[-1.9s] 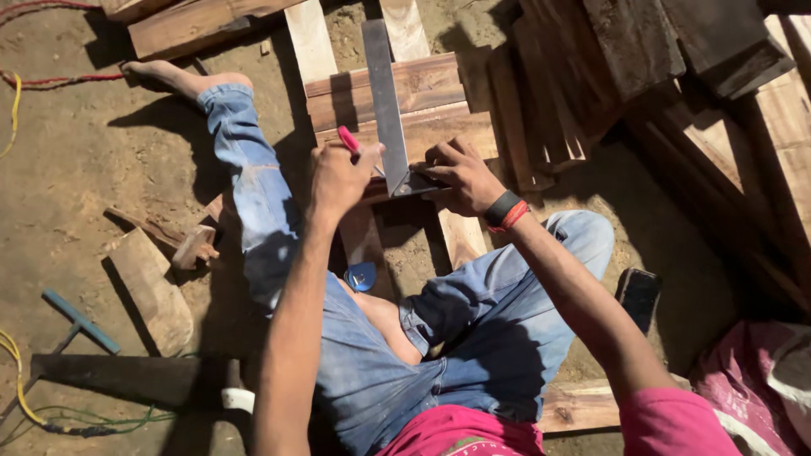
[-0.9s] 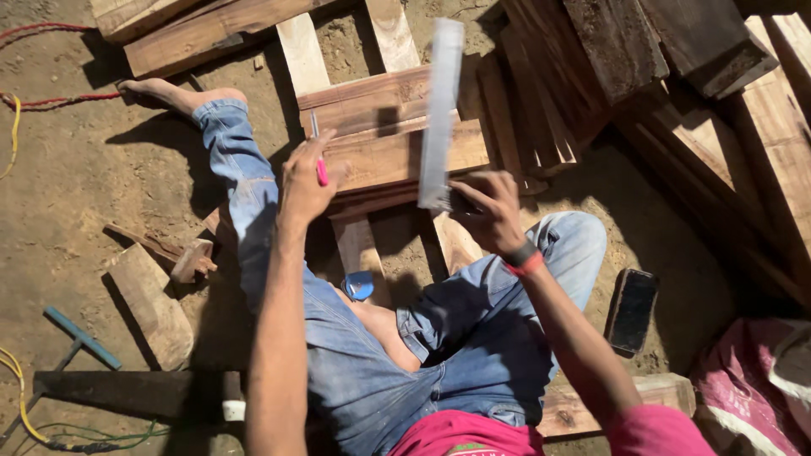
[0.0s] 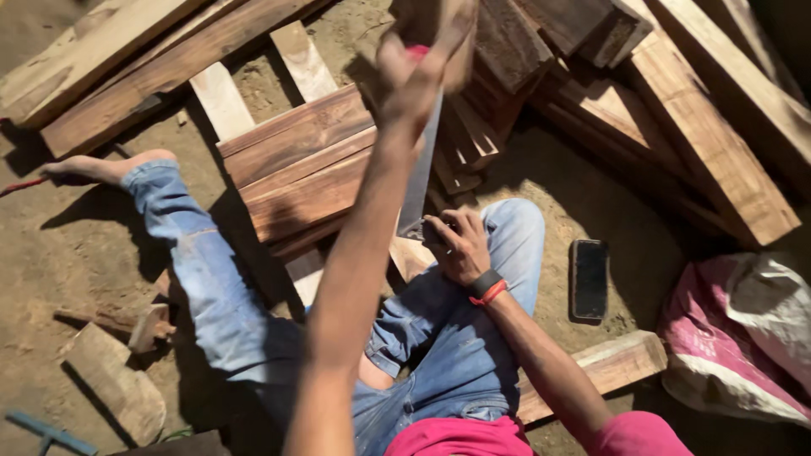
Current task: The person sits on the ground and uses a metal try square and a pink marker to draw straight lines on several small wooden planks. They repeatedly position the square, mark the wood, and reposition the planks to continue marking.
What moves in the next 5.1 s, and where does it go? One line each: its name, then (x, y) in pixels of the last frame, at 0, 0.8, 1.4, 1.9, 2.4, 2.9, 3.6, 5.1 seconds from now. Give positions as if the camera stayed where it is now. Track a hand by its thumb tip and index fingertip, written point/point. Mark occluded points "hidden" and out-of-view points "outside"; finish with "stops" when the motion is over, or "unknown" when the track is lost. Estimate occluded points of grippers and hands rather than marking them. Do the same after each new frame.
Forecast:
metal try square: (419, 177) (357, 160) (304, 172) (299, 172) stops
pink marker pen: (416, 53) (255, 268) (290, 301) (292, 300) (292, 297) (298, 293) (263, 189) (278, 207)
left hand: (457, 21)/(412, 7) (253, 252)/(231, 235) (288, 299)/(271, 278) (292, 301)/(273, 278) (293, 298)/(274, 274) (301, 294)/(278, 271) (271, 178)/(266, 173) (287, 198)/(288, 188)
right hand: (428, 242)/(428, 217) (390, 231)/(381, 203) (355, 231)/(338, 205) stops

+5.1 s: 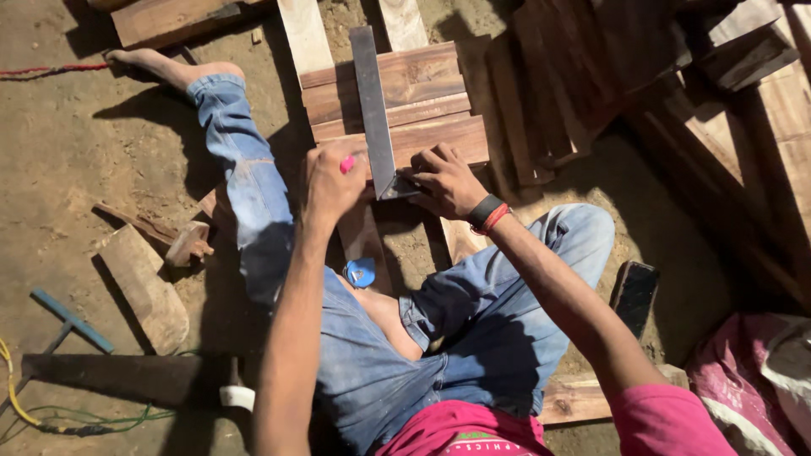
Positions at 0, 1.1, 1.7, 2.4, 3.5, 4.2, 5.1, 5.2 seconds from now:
metal try square: (375, 129) (374, 129) (438, 194) (403, 114) (413, 118) stops
pink marker pen: (350, 163) (358, 207) (427, 278) (482, 210) (483, 205) (495, 199) stops
left hand: (362, 157)/(364, 146) (369, 198)/(370, 188) (440, 277)/(442, 240) (402, 209)/(399, 176) (398, 202)/(402, 172) stops
right hand: (413, 202)/(403, 174) (412, 202)/(401, 173) (443, 276)/(440, 237) (475, 213)/(468, 207) (476, 213)/(471, 208) (491, 201)/(487, 195) stops

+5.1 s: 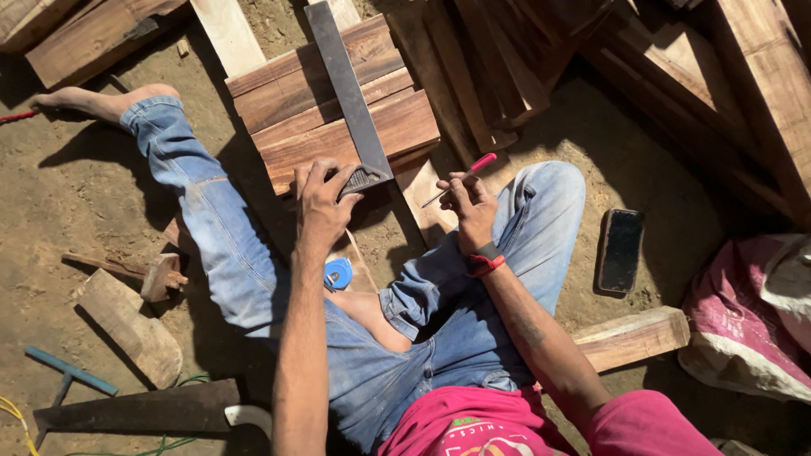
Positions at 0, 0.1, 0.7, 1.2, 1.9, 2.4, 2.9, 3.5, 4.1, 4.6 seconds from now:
metal try square: (352, 106) (353, 107) (353, 107) (353, 105) (354, 106) (354, 105) (348, 113) (232, 213) (224, 220) (298, 151)
pink marker pen: (461, 179) (462, 179) (462, 179) (413, 117) (403, 106) (407, 124) (449, 153) (274, 154) (441, 95) (501, 132)
left hand: (360, 197)/(355, 167) (360, 197)/(355, 167) (360, 197)/(357, 165) (358, 196)/(357, 165) (353, 195)/(356, 165) (352, 195)/(358, 165) (356, 200)/(348, 170) (317, 259)/(288, 248) (312, 262)/(280, 254) (343, 240)/(330, 212)
right hand: (456, 182)/(453, 176) (456, 181)/(453, 175) (457, 181)/(453, 177) (400, 123)/(399, 111) (386, 123)/(392, 117) (394, 136)/(399, 131) (441, 175)/(437, 158) (292, 170)/(246, 123) (438, 140)/(417, 76) (473, 134)/(471, 112)

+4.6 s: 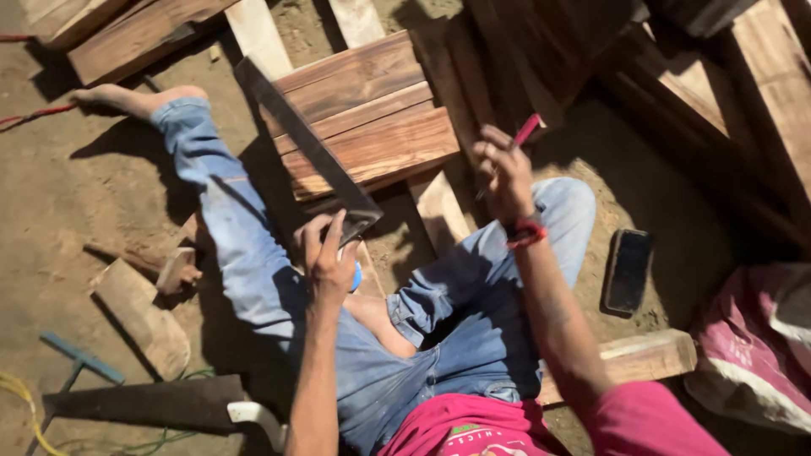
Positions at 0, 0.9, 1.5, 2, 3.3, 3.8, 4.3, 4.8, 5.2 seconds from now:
metal try square: (317, 155) (386, 116) (386, 117) (384, 114) (384, 114) (384, 117) (404, 200) (391, 204) (362, 131)
pink marker pen: (513, 147) (493, 193) (503, 188) (425, 118) (425, 118) (457, 181) (401, 226) (342, 249) (307, 272)
left hand: (354, 243)/(344, 214) (381, 205)/(385, 172) (383, 205)/(385, 172) (379, 202)/(381, 174) (376, 199)/(380, 175) (382, 202)/(384, 170) (432, 267)/(401, 239) (332, 249)/(350, 245) (301, 269)/(317, 258)
right hand: (486, 147)/(485, 126) (479, 185)/(472, 177) (502, 175)/(475, 181) (405, 122)/(401, 107) (409, 121)/(406, 108) (443, 197)/(437, 184) (409, 266)/(403, 233) (396, 283)/(402, 257) (400, 200)/(393, 167)

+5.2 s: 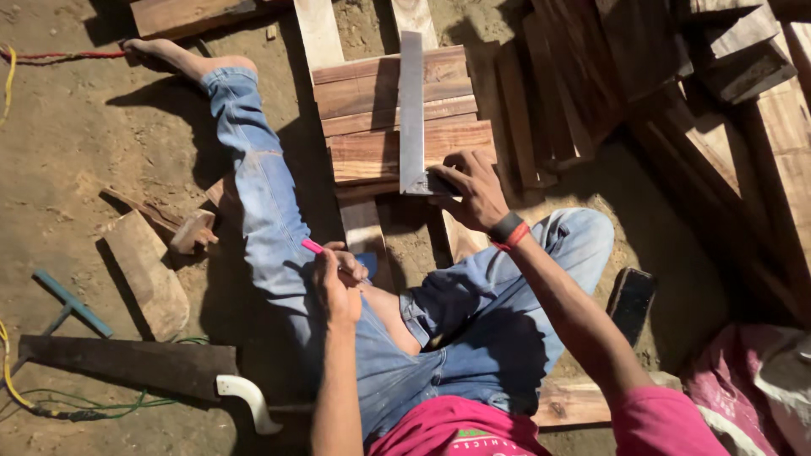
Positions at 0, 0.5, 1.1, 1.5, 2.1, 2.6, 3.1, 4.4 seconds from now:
metal try square: (412, 129) (396, 127) stops
pink marker pen: (327, 256) (334, 256) (340, 255) (338, 253) (372, 144) (375, 175) (372, 146) (369, 137)
left hand: (323, 251)/(338, 244) (335, 249)/(346, 244) (343, 249)/(356, 243) (342, 244)/(355, 238) (389, 133)/(382, 123) (388, 164)/(383, 154) (386, 138)/(380, 128) (386, 138)/(374, 152)
right hand: (433, 202)/(434, 168) (426, 200)/(418, 168) (429, 197)/(419, 167) (429, 196)/(418, 168) stops

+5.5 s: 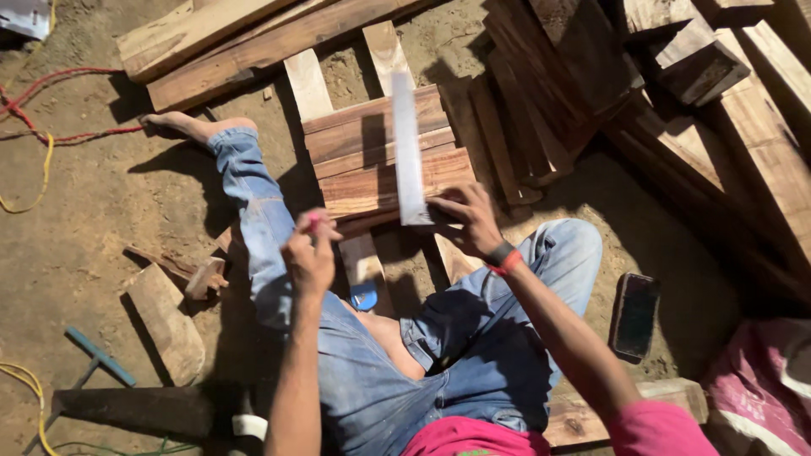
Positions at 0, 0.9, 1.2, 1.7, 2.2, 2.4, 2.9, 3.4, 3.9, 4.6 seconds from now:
metal try square: (408, 165) (482, 177) (471, 192) (476, 180) (489, 176) (522, 150) (592, 171) (593, 158) (571, 171) (571, 171)
pink marker pen: (314, 224) (382, 176) (356, 185) (320, 198) (371, 202) (352, 211) (361, 233) (321, 215) (331, 194) (352, 251)
short reddish wooden plank: (398, 184) (433, 145) (573, 3) hidden hidden hidden hidden hidden hidden hidden
bunch of short wooden planks: hidden (393, 183) (393, 183) (393, 183) (393, 183) (393, 183) (393, 183) (393, 183) (383, 183) (401, 212)
left hand: (331, 220)/(332, 214) (423, 189)/(412, 170) outside (350, 199)/(328, 182) (399, 218)/(380, 171) (383, 218)/(357, 180) (381, 229)/(363, 202) (340, 203)/(313, 188) (346, 179)/(316, 173) (356, 235)/(325, 219)
right hand: (434, 227)/(428, 199) (482, 248)/(487, 222) (476, 248)/(480, 226) (478, 253)/(484, 227) (484, 246)/(488, 224) (527, 237)/(524, 214) (615, 191)/(608, 174) (591, 171)/(592, 160) (418, 153)/(453, 130) (449, 209)/(471, 172)

